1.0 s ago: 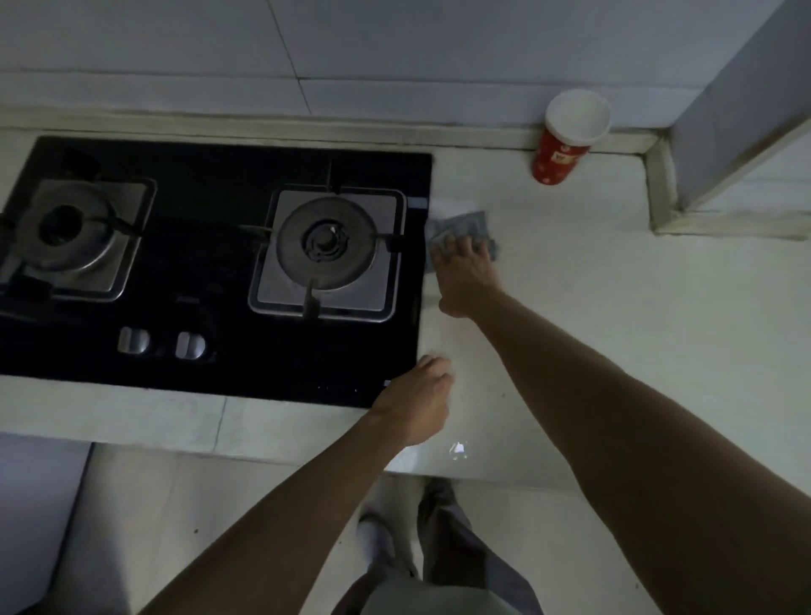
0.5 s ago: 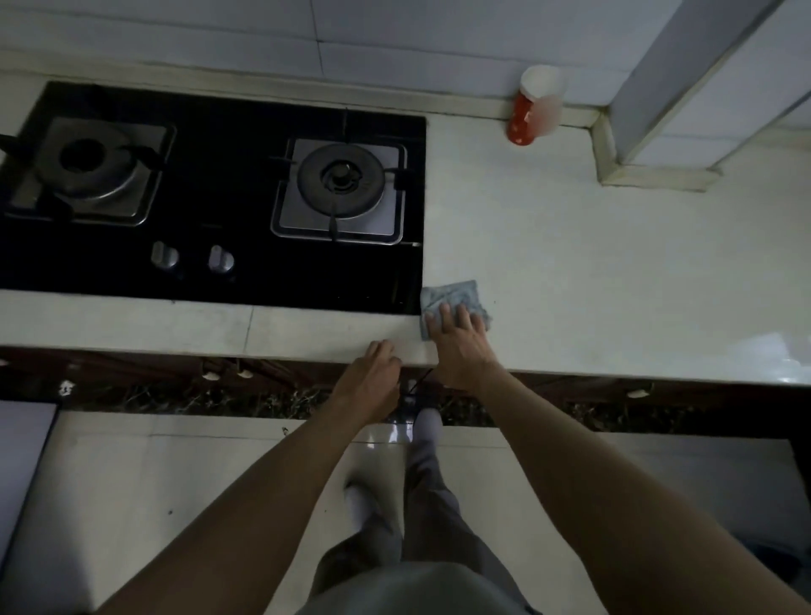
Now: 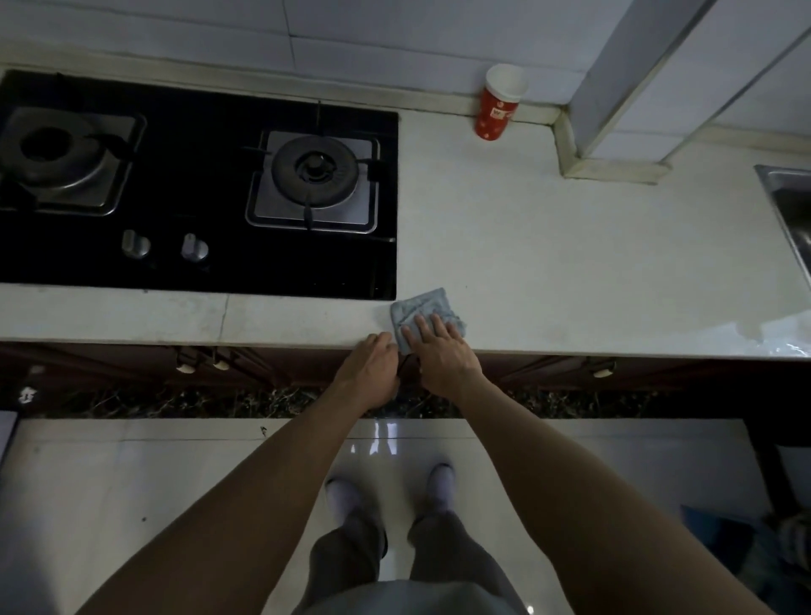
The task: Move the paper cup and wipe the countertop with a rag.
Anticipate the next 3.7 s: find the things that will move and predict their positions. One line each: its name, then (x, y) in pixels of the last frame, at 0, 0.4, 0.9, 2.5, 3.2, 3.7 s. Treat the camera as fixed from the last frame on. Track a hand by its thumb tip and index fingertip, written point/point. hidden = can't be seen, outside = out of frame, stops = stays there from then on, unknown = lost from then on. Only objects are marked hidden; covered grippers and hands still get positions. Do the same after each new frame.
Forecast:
blue-gray rag: (426, 317) (533, 318) (699, 318) (648, 265) (662, 331) (579, 316)
left hand: (396, 368)/(395, 352) (468, 363)/(469, 348) (626, 364)/(623, 334) (658, 361)/(657, 328) (559, 372)/(555, 350) (539, 375)/(525, 351)
right hand: (422, 364)/(405, 319) (526, 366)/(515, 317) (692, 360)/(681, 316) (652, 279)/(630, 278) (643, 366)/(636, 355) (570, 370)/(557, 322)

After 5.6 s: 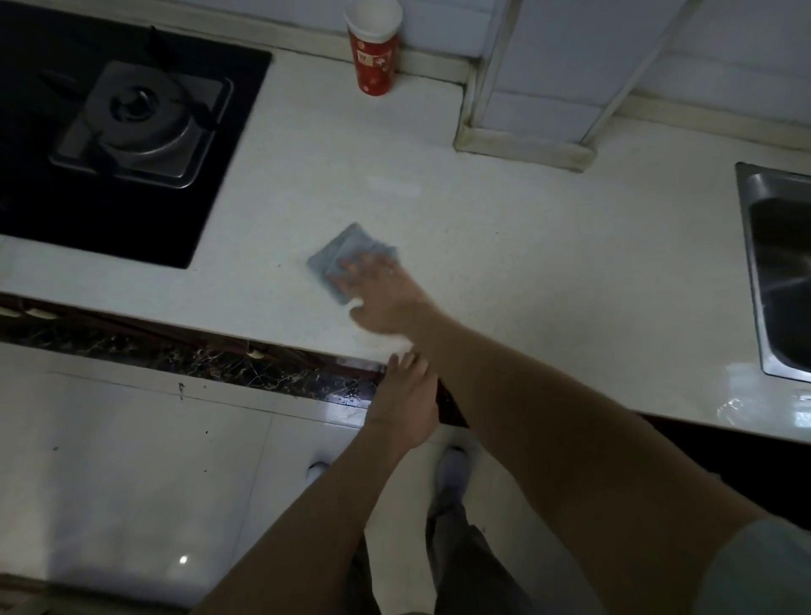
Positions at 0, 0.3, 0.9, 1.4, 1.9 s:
blue-gray rag: (351, 260) (510, 218) (698, 308) (560, 306) (726, 342)
left hand: (421, 397)/(426, 371) (440, 384)/(437, 351) (547, 421)/(556, 384) (559, 417)/(559, 390) (566, 421)/(556, 392)
right hand: (356, 307)/(338, 272) (488, 256)/(493, 221) (637, 301)/(675, 295) (560, 341)/(541, 333) (698, 368)/(698, 343)

